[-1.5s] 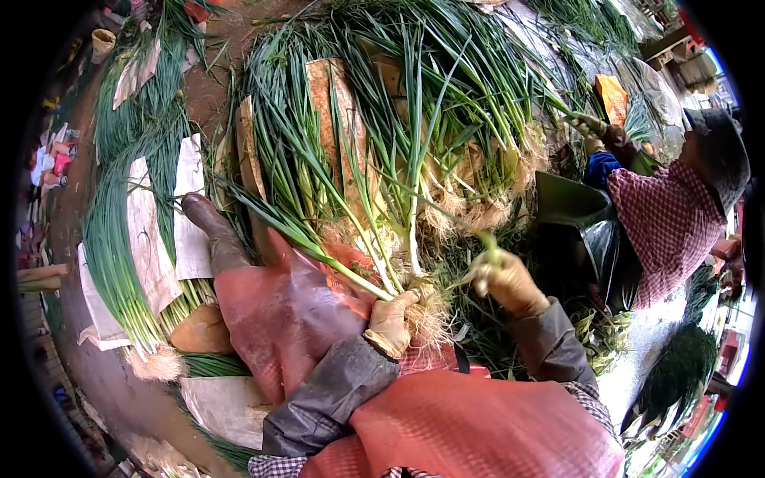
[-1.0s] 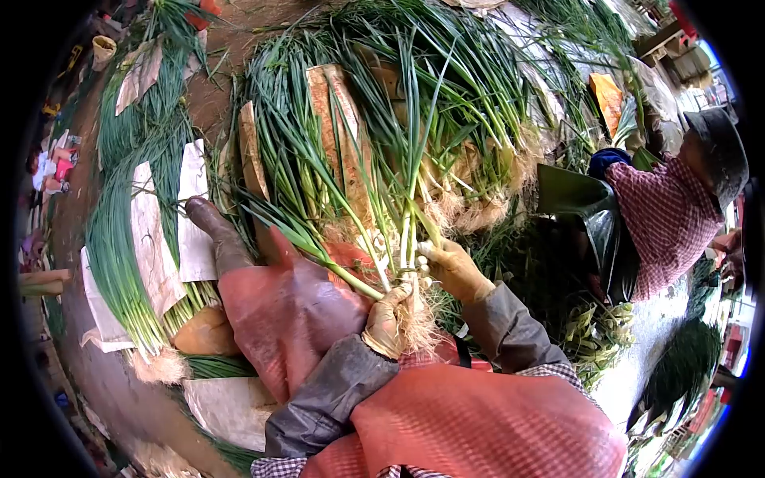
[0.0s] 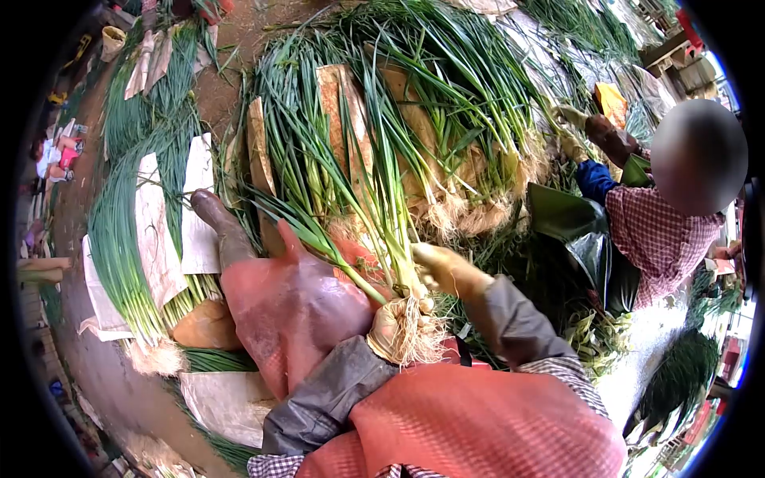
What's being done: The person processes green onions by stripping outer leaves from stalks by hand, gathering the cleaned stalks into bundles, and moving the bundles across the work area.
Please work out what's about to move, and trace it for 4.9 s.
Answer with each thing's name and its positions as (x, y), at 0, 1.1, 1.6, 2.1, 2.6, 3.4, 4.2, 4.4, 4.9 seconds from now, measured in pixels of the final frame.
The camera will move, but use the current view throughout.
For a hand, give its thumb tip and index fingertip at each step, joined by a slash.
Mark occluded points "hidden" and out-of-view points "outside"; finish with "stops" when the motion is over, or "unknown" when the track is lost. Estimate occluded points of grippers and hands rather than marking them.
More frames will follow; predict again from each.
large bunch of green onions: (382, 239) (379, 242) (382, 233) (380, 231) (349, 229) (326, 228) (344, 231) (333, 221) (349, 221)
left hand: (409, 298)/(422, 297) (417, 290)/(434, 280) (434, 288)/(443, 289) (421, 292)/(439, 282) (407, 289)/(415, 273) (399, 279)/(407, 272) (408, 289)/(416, 269) (403, 278)/(408, 262) (409, 279)/(416, 281)
right hand: (424, 253)/(413, 261) (518, 313)/(515, 310) (436, 283)/(433, 282) (460, 243)/(462, 247) (442, 218)/(438, 224) (404, 178)/(405, 179) (423, 196)/(424, 194) (418, 187)/(419, 186) (455, 271)/(457, 276)

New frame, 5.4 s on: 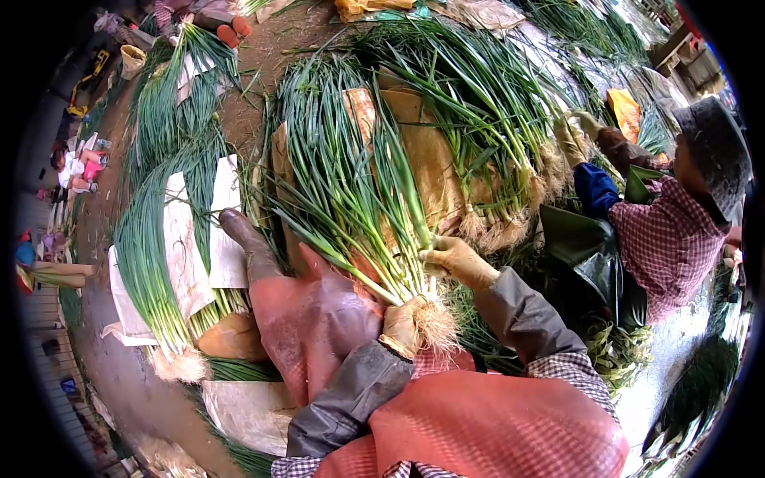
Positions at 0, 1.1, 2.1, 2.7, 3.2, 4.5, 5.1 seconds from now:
large bunch of green onions: (380, 245) (390, 253) (383, 255) (384, 247) (397, 251) (384, 250) (368, 240)
left hand: (426, 297)/(431, 291) (428, 305)/(436, 301) (426, 299)/(430, 289) (436, 302)/(437, 291) (435, 305)/(437, 293) (422, 302)/(435, 288) (409, 310)/(413, 287)
right hand: (429, 254)/(428, 256) (433, 277)/(425, 260) (513, 330)/(512, 333) (442, 244)/(440, 252) (518, 335)/(507, 338) (483, 305)/(478, 311) (429, 255)/(432, 250)

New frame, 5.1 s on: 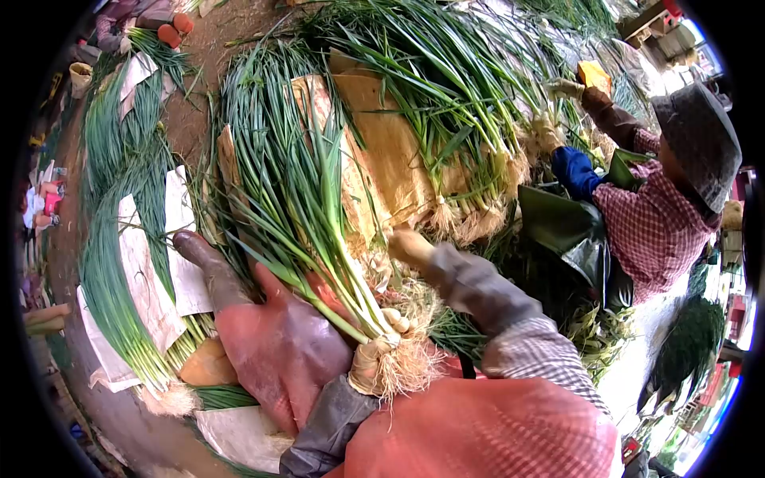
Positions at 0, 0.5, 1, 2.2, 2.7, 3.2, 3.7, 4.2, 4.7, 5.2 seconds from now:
large bunch of green onions: (335, 269) (333, 270) (364, 261) (368, 262) (377, 266) (357, 276) (213, 407) hidden outside outside
left hand: (393, 344)/(393, 315) (394, 327)/(397, 305) (407, 317)/(407, 299) (416, 322)/(419, 312) (409, 327)/(429, 317) (380, 342)/(401, 322) (258, 476)/(257, 428) unknown
right hand: (401, 256)/(404, 250) (400, 210)/(406, 208) (466, 288)/(454, 292) (467, 297)/(463, 307) (427, 313)/(426, 310) (525, 320)/(522, 326) (368, 333)/(351, 343) (269, 461)/(276, 462) (267, 418)/(269, 415) (253, 332)/(239, 326)

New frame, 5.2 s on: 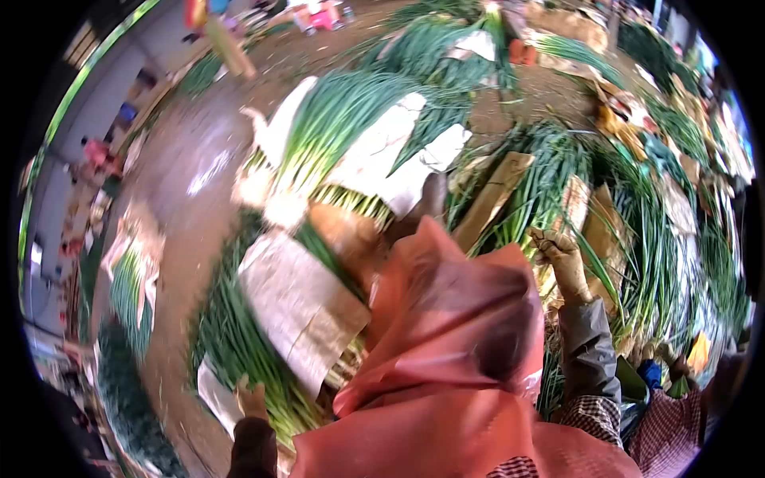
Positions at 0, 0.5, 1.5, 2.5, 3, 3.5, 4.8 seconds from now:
left hand: (266, 381)/(254, 373) (422, 169)/(428, 153) (487, 156)/(484, 155) (510, 179)/(512, 178) (573, 231)/(583, 213) (498, 232)/(495, 219) (605, 275)/(598, 269)
right hand: (544, 242)/(535, 232) (521, 199)/(517, 195) (516, 177)/(513, 181) (532, 176)/(524, 180) (551, 428)/(550, 428) (550, 292)/(560, 285) (603, 276)/(605, 268)

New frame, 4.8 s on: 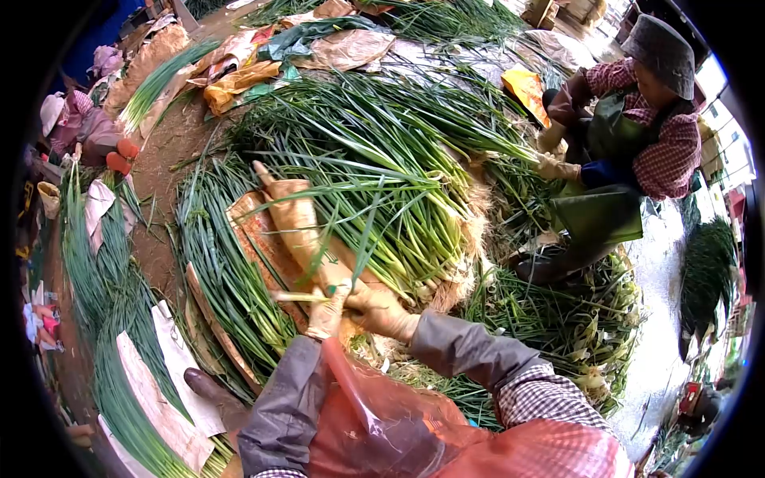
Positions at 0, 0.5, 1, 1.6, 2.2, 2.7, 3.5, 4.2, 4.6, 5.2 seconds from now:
tan woven sack with green print: (305, 239) (271, 296) (263, 294) stops
small bunch of green onions: (377, 185) (414, 193) (357, 254) (380, 292) (344, 272) (338, 274) (325, 284) (317, 289) (320, 279) (349, 267)
left hand: (346, 285)/(337, 280) (236, 370)/(233, 367) (333, 314)/(337, 300) (394, 339)/(393, 336) (364, 284)/(367, 276) (354, 283)/(358, 275) (337, 290)/(341, 278) (333, 291)/(347, 283) (336, 286)/(353, 277) (377, 297)/(389, 293)
right hand: (342, 309)/(333, 297) (453, 234)/(444, 214) (376, 266)/(376, 263) (479, 386)/(488, 388) (398, 304)/(396, 309) (385, 294)/(385, 298) (417, 305)/(409, 306) (425, 323)/(424, 333) (389, 313)/(380, 304) (408, 306)/(410, 309)

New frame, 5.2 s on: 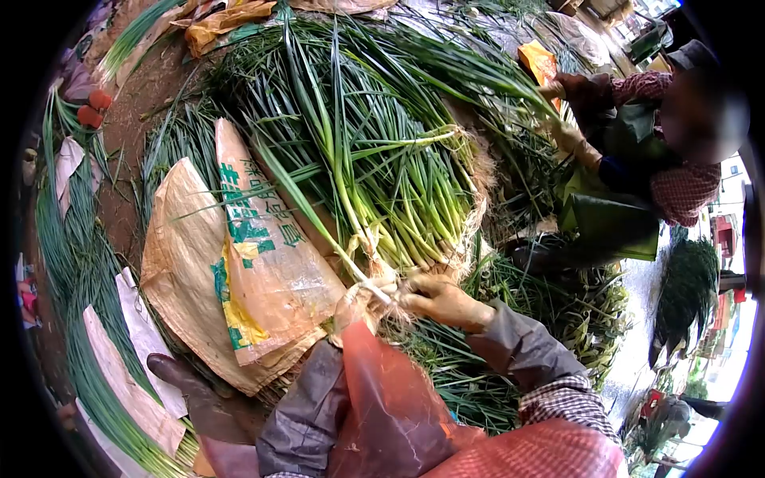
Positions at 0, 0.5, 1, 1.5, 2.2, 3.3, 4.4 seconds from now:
small bunch of green onions: (335, 247) (288, 256) (329, 235) (307, 280) (307, 290) (312, 283) (326, 284)
left hand: (365, 285)/(380, 280) (320, 268)/(326, 256) (364, 272)/(364, 259) (347, 321)/(345, 310) (343, 341)/(352, 331) (352, 321)/(346, 310) (352, 335)/(352, 321)
right hand: (405, 301)/(406, 303) (426, 144)/(427, 147) outside (347, 282)/(340, 287) (365, 277)/(379, 280) (374, 253)/(377, 243) (377, 320)/(376, 318)

